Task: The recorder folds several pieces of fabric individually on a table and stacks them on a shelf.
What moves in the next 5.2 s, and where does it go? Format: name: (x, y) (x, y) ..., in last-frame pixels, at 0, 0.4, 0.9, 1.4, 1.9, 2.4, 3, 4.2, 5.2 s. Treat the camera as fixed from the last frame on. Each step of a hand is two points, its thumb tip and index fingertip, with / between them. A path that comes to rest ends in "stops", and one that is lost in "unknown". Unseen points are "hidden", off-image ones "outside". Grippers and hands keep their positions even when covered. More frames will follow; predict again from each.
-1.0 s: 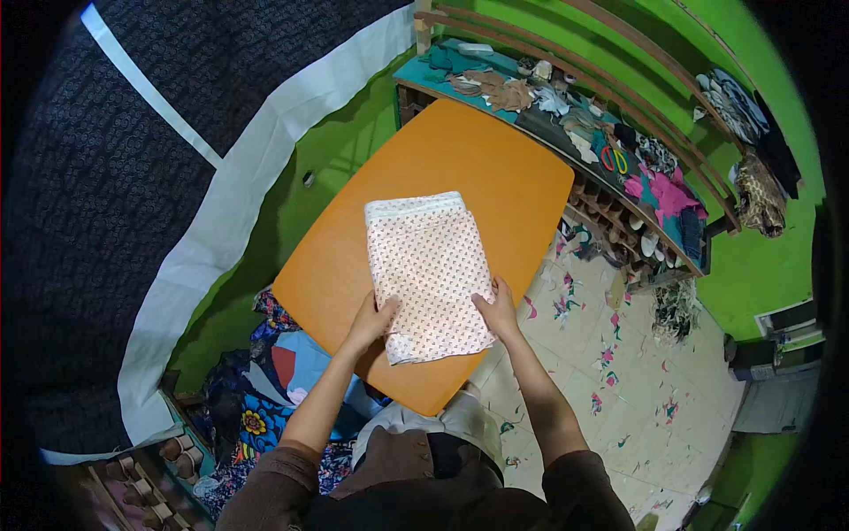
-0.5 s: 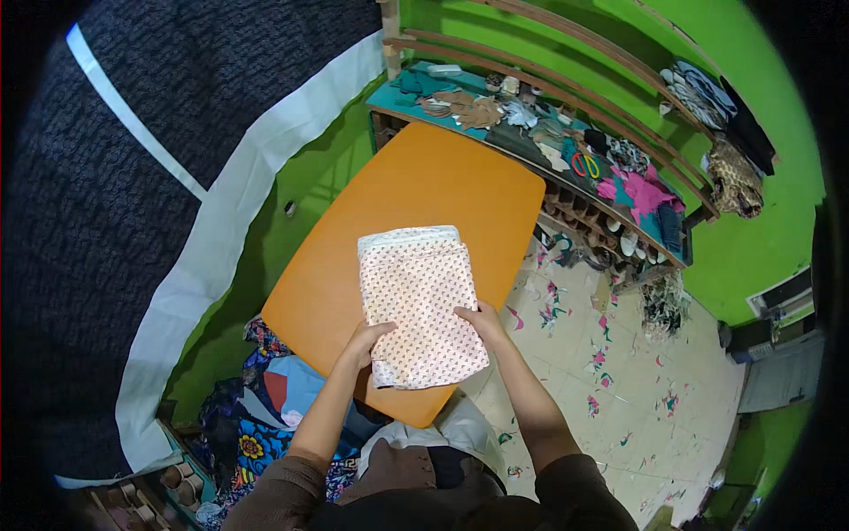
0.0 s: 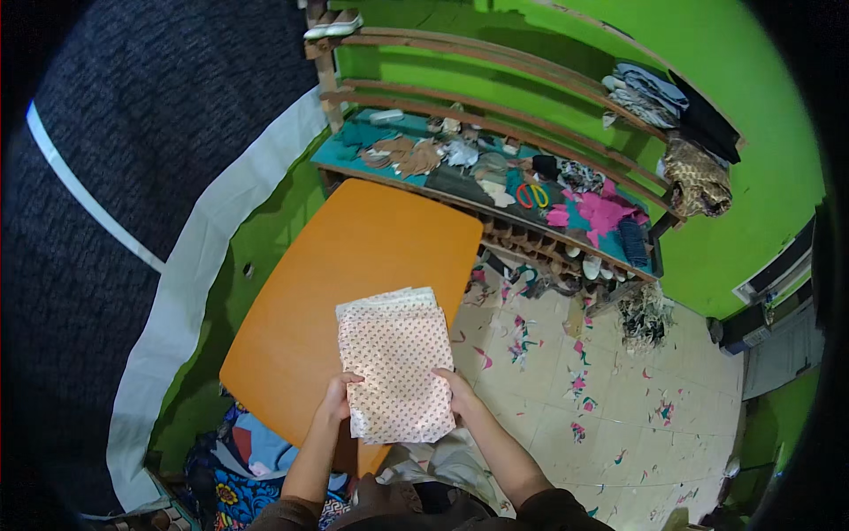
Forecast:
folded pale pink patterned fabric: (395, 368) (507, 334) (580, 241) (574, 186) (598, 192) (606, 189) (622, 168) (646, 118) (635, 102)
left hand: (360, 379)/(373, 371) (460, 317)/(470, 311) (551, 218)/(548, 212) (540, 158)/(540, 150) (548, 156)/(537, 150) (611, 179)/(605, 173) (618, 151)/(615, 145) (629, 67)/(620, 72) (612, 51)/(608, 56)
right hand: (435, 368)/(431, 366) (541, 314)/(530, 312) (612, 254)/(616, 234) (613, 210)/(616, 199) (630, 174)/(637, 165) (621, 190)/(619, 149) (641, 192)/(645, 155) (665, 93)/(654, 98) (673, 84)/(659, 82)

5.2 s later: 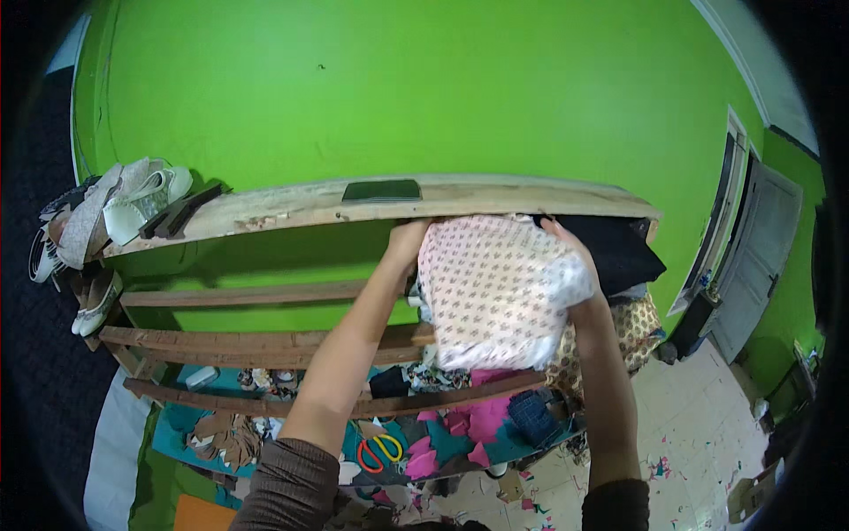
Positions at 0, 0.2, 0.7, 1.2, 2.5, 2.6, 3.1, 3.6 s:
folded pale pink patterned fabric: (497, 289) (517, 298) (510, 289) (512, 280) (525, 247) (525, 253) stops
left hand: (437, 213)/(436, 218) (469, 209)/(458, 217) (451, 222)/(430, 222) (465, 219)/(459, 210) (480, 268)/(494, 253) (484, 285)/(499, 265) (496, 347)/(506, 319) (441, 492)/(427, 475)
right hand: (558, 223)/(532, 224) (588, 334)/(601, 266) (527, 328)/(525, 305) (529, 295)/(523, 283) (554, 257)/(533, 239) (557, 276)/(537, 251) (549, 344)/(543, 317) (465, 476)/(452, 458)

